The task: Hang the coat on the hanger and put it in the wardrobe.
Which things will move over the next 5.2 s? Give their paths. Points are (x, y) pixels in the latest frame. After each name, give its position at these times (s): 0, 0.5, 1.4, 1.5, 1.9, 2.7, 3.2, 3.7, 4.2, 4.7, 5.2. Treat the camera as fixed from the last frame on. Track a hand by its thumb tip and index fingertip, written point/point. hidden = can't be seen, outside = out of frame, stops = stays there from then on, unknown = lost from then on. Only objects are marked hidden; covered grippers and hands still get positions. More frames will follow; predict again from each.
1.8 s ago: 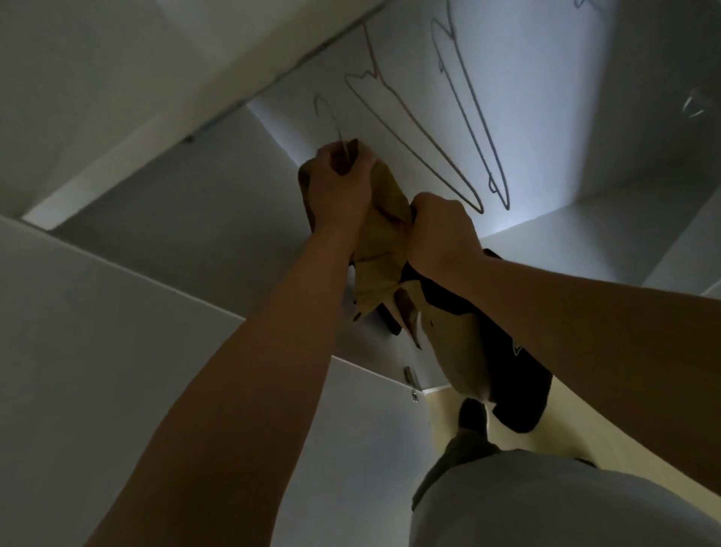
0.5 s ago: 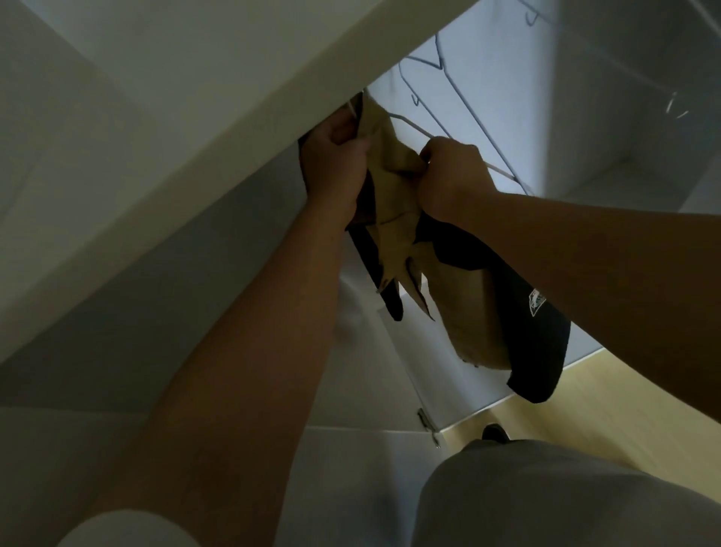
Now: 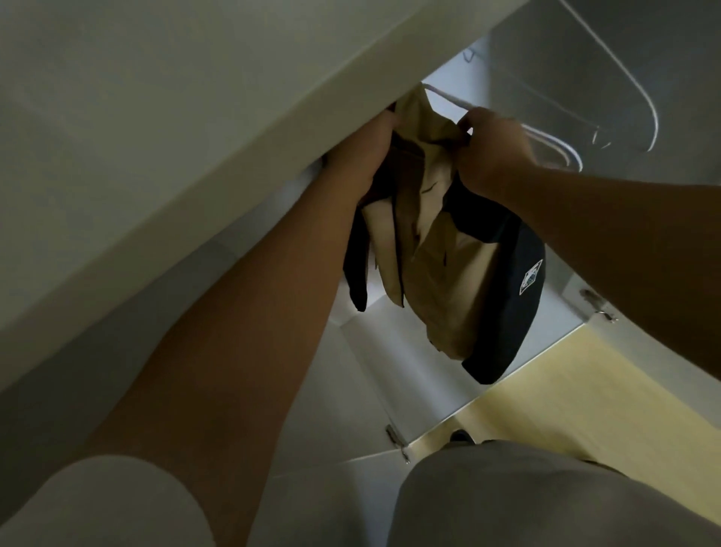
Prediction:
tan and black jacket: (445, 237) (455, 204) (400, 218) (401, 220) (431, 219) (431, 241) (434, 240) (441, 246) (455, 246) (453, 249) (451, 254)
right hand: (467, 138)/(459, 136) (472, 200)/(469, 164) (464, 333)/(457, 319) (467, 335)/(461, 328) (475, 333)/(474, 326) (460, 301)/(484, 304) (485, 314)/(487, 315) (502, 314)/(496, 319) (495, 311)/(492, 313) (499, 312)/(495, 311) (482, 315)/(479, 314)

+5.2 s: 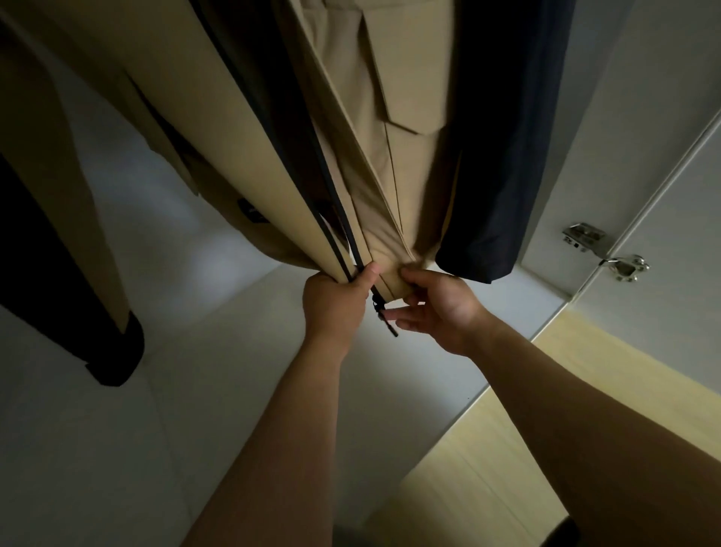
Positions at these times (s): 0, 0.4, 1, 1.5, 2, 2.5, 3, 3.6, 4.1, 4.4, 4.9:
tan and black jacket: (315, 113) (311, 113) (301, 113) (292, 116) (291, 116) (299, 113) (294, 115) (292, 117) (296, 120) (297, 120) (304, 128)
left hand: (373, 266)/(367, 283) (374, 262)/(363, 288) (372, 259)/(361, 284) (366, 259)/(359, 285) (350, 279)/(347, 273) (353, 267)/(345, 281) (349, 284)/(346, 289) (355, 274)/(343, 261) (357, 273)/(345, 260) (358, 277)/(346, 271) (364, 288)/(349, 282)
right hand: (400, 275)/(395, 278) (408, 266)/(383, 295) (384, 314)/(380, 313) (376, 305)/(372, 317) (376, 297)/(370, 315) (380, 279)/(372, 296) (373, 285)/(365, 302) (370, 287)/(361, 303) stops

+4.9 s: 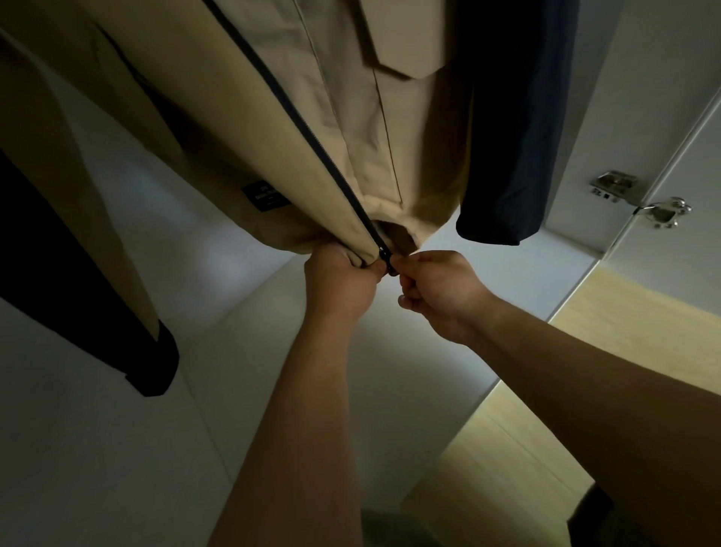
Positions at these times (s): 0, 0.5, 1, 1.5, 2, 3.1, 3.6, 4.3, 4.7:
tan and black jacket: (310, 96) (310, 101) (312, 104) (315, 97) (304, 94) (312, 104) (299, 114) (283, 105) (289, 110)
left hand: (386, 260)/(370, 255) (384, 260)/(368, 269) (383, 264)/(369, 272) (387, 263)/(382, 270) (375, 249)/(376, 236) (379, 279)/(367, 272) (364, 259)/(353, 265) (343, 239)/(255, 242) (309, 198)/(281, 206)
right hand: (393, 261)/(390, 276) (388, 267)/(386, 276) (390, 266)/(393, 283) (394, 251)/(400, 249) (394, 220)/(381, 239) (379, 240)/(379, 245) (364, 233)/(372, 235) (347, 228)/(357, 230) (354, 244)/(354, 249)

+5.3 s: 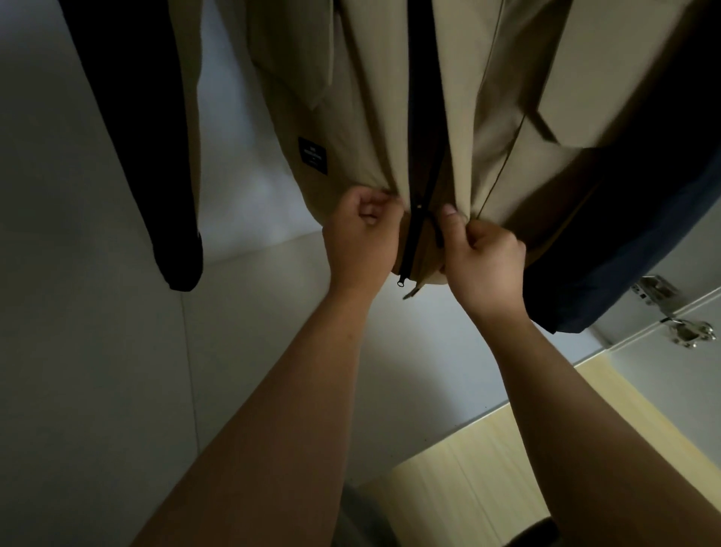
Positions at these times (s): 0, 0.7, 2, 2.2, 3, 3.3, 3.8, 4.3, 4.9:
tan and black jacket: (428, 107) (444, 107) (439, 98) (430, 99) outside outside outside outside outside
left hand: (398, 201)/(392, 203) (431, 259)/(414, 230) (422, 248)/(408, 247) (412, 235)/(400, 233) (423, 204)/(417, 224) (439, 118)/(440, 142) (441, 105)/(448, 112) (446, 93)/(443, 128) (448, 96)/(437, 132)
right hand: (449, 205)/(457, 259) (480, 215)/(496, 212) (461, 191)/(460, 188) (435, 198)/(439, 196) (464, 73)/(472, 128) (471, 51)/(484, 95) (494, 32)/(512, 33) outside outside/(505, 58)

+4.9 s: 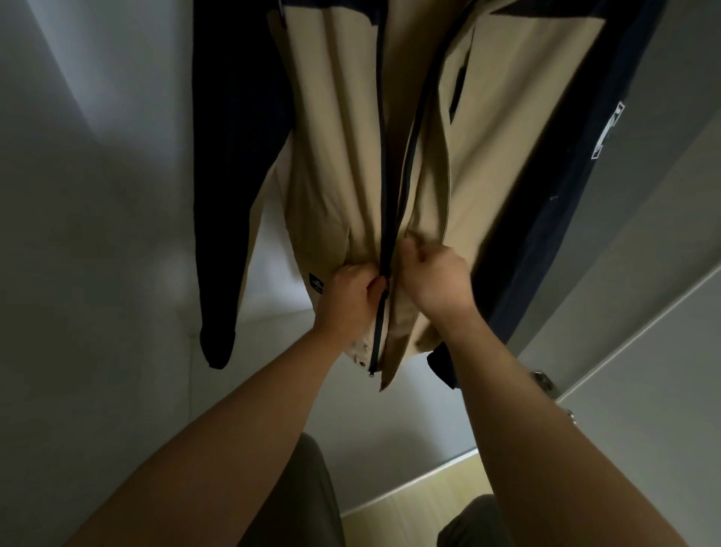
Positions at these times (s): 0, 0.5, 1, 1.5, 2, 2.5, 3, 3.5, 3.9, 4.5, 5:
tan and black jacket: (394, 158) (394, 165) (396, 163) (395, 160) (396, 150) (397, 140) (406, 129) (406, 127) (414, 118) (409, 105) (417, 107)
left hand: (381, 275)/(375, 290) (381, 287)/(370, 291) (380, 279)/(365, 298) (391, 212)/(380, 234) (394, 171)/(388, 180) (404, 141)/(398, 129) (399, 106)/(388, 140) (423, 51)/(401, 75) (426, 1)/(423, 25) outside outside
right hand: (405, 239)/(402, 270) (381, 271)/(392, 284) (388, 222)/(392, 238) (403, 160)/(410, 163) (408, 107)/(410, 115) (416, 52)/(403, 67) outside outside outside outside outside

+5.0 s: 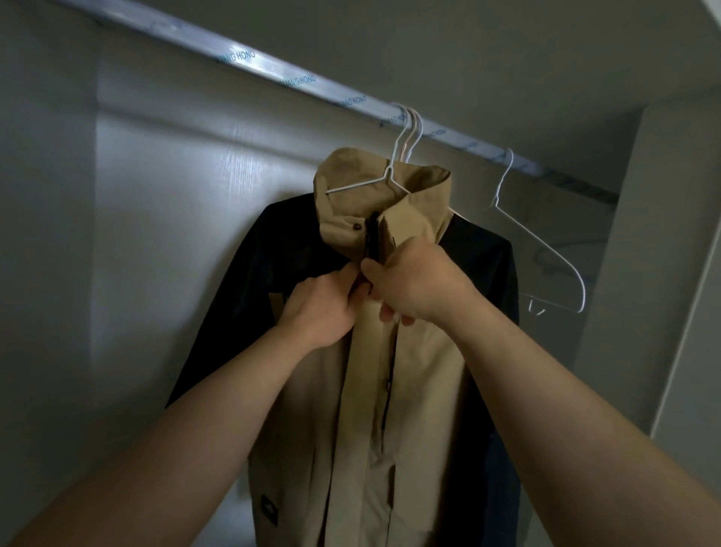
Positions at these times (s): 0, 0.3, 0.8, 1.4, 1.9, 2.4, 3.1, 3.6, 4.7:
tan and black jacket: (366, 378) (363, 376) (355, 370) (359, 373) (356, 371) (350, 368) (355, 368) (352, 372) (350, 416)
left hand: (366, 282)/(360, 280) (387, 312)/(385, 306) (344, 236)/(352, 208) (346, 221)/(353, 217) (365, 230)/(365, 223) (362, 230)/(363, 228) (365, 219)/(367, 214) (359, 233)/(332, 186) outside
right hand: (369, 261)/(377, 302) (379, 240)/(412, 247) (382, 252)/(369, 228) (370, 220)/(366, 213) (369, 218)/(367, 195) (372, 220)/(366, 221) (380, 217)/(377, 202) (383, 247)/(389, 229) outside

